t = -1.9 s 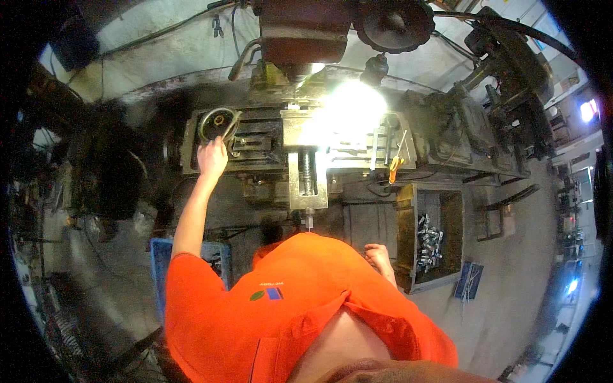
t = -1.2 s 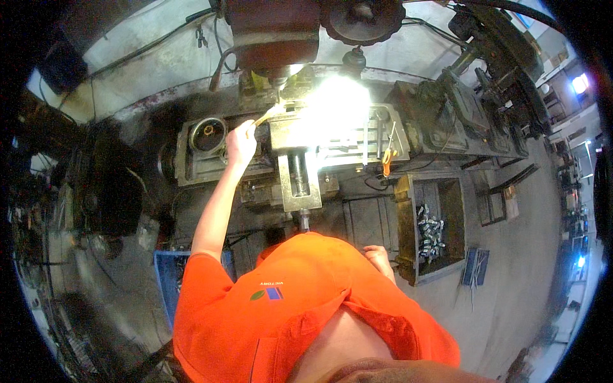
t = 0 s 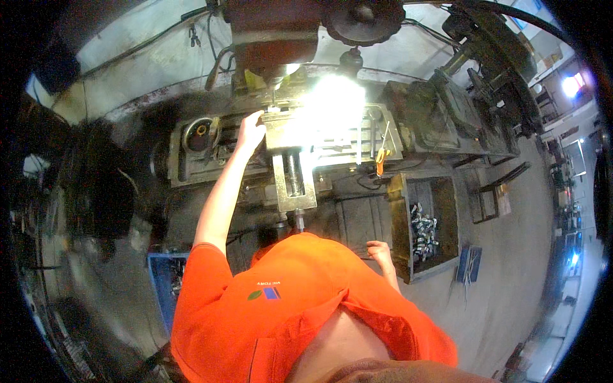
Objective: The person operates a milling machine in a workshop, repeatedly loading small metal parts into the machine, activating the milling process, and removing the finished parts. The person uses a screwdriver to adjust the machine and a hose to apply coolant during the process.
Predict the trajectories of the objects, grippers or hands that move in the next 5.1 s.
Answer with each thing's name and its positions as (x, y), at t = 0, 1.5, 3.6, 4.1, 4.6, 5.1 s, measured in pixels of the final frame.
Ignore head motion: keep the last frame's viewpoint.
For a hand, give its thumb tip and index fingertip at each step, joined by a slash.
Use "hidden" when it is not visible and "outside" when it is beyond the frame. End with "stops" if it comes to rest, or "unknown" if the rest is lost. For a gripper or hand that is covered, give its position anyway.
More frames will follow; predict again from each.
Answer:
long black feed lever: (493, 7) hidden (414, 112) (409, 113) (406, 112) (402, 111)
left hand: (262, 126)/(263, 111) (265, 122)/(266, 110) (243, 250)/(244, 247) (254, 276)/(250, 277) stops

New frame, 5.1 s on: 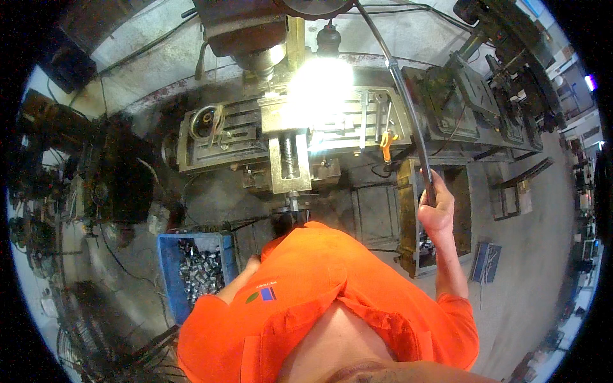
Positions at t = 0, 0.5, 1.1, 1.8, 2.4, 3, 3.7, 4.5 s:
long black feed lever: (403, 91) (401, 91) (398, 90) (397, 91) (393, 91) (384, 90) (409, 91) (527, 9)
left hand: (266, 259)/(262, 258) (264, 258)/(262, 257) (264, 257)/(261, 258) (266, 257)/(263, 258) (266, 258)/(263, 257) (266, 257)/(263, 256) (246, 147)/(248, 138) (264, 95)/(265, 101)
right hand: (427, 199)/(423, 170) (420, 203)/(421, 171) (421, 203)/(419, 169) (411, 199)/(415, 170) (408, 195)/(410, 166) (393, 179)/(398, 155) (426, 202)/(431, 169) (503, 262)/(518, 238)

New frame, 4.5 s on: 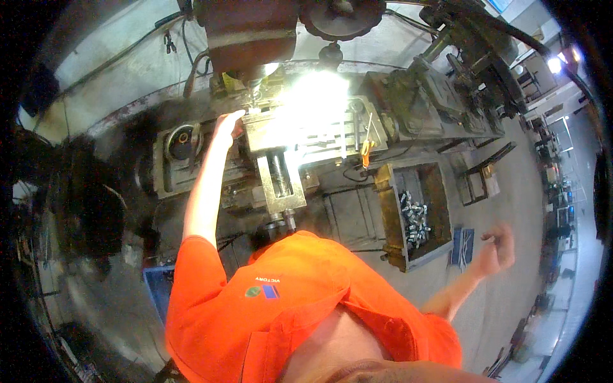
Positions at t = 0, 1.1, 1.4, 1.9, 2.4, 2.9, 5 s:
orange-handled screwdriver: (366, 147) (366, 147) (366, 147) (366, 147) (366, 147) (366, 147) (387, 176)
small metal fitting: (253, 111) (255, 109) (254, 109) (252, 110) (235, 120) (307, 168) hidden
left hand: (242, 110)/(242, 117) (244, 108)/(242, 116) (249, 107)/(244, 117) (245, 109)/(246, 117) (226, 120)/(225, 122) (293, 165)/(298, 165) (291, 219)/(294, 213)
right hand: (492, 244)/(502, 223) (439, 229)/(440, 212) (430, 222)/(429, 206) (422, 230)/(421, 215) (411, 230)/(409, 216) (354, 224)/(349, 202) (389, 198)/(398, 172)

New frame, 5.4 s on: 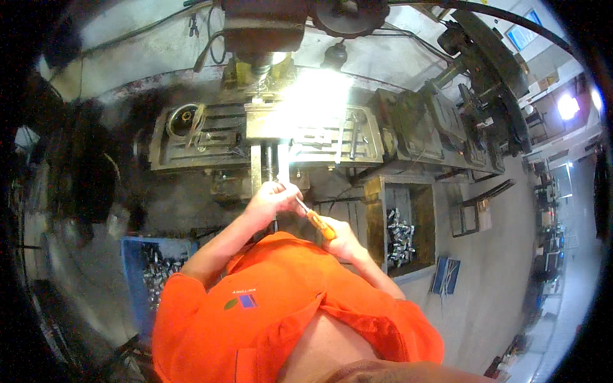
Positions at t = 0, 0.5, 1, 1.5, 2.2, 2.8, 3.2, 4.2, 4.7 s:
orange-handled screwdriver: (317, 221) (296, 146) (282, 124) (291, 132) (307, 219) (376, 151) (366, 156) stops
small metal fitting: hidden hidden hidden hidden hidden hidden hidden (148, 263) (233, 186)
left hand: (292, 187)/(295, 194) (257, 176)/(260, 173) (231, 183)/(236, 180) (232, 181)/(236, 180) (240, 187)/(243, 180) (181, 198)/(183, 195) (154, 271)/(152, 266) (143, 257)/(146, 258) (226, 172)/(230, 180)
right hand: (323, 240)/(316, 218) (310, 173)/(314, 163) (299, 149)/(301, 146) (309, 157)/(303, 139) (339, 241)/(339, 236) (363, 164)/(367, 159) (364, 167)/(374, 153) (369, 217)/(368, 211) (264, 212)/(249, 200)

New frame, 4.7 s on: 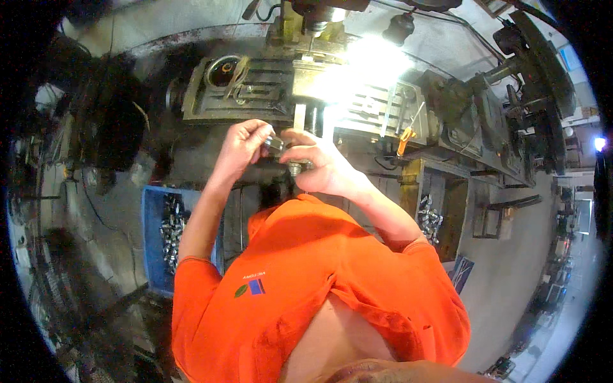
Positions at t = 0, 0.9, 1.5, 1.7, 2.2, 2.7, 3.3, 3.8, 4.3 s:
small metal fitting: (275, 144) (278, 65) (297, 63) (302, 62) (300, 62) (308, 63) stops
left hand: (268, 128)/(271, 136) (274, 64)/(276, 65) (293, 63)/(295, 62) (295, 63)/(297, 61) (293, 62)/(295, 62) (297, 63)/(298, 62) (301, 64)/(301, 66) (286, 62)/(286, 62) (233, 98)/(225, 81)
right hand: (303, 175)/(290, 160) (369, 191)/(363, 178) (370, 214)/(368, 201) (368, 214)/(368, 202) (366, 219)/(367, 207) (365, 220)/(366, 208) (362, 219)/(363, 208) (361, 219)/(361, 207) (365, 215)/(364, 203)

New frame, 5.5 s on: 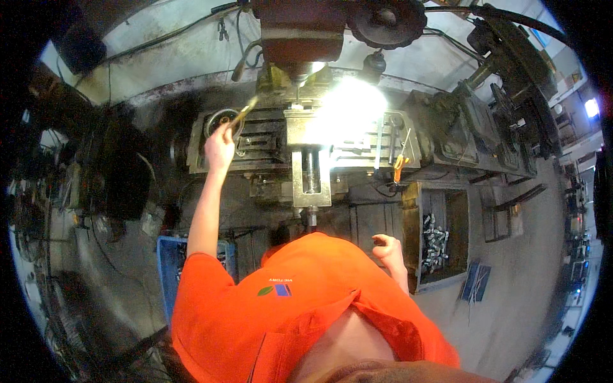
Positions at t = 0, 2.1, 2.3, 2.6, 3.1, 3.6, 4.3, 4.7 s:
small wooden-handled brush: (243, 113) (234, 127) stops
long black feed lever: (510, 15) hidden (548, 109) (453, 109) (449, 111) (441, 120) (460, 132) (464, 138)
left hand: (233, 129)/(231, 123) (283, 121)/(287, 109) (285, 120)/(289, 107) (287, 121)/(289, 109) (286, 120)/(288, 108) (283, 120)/(287, 107) (253, 255)/(254, 256) (259, 267)/(259, 268)

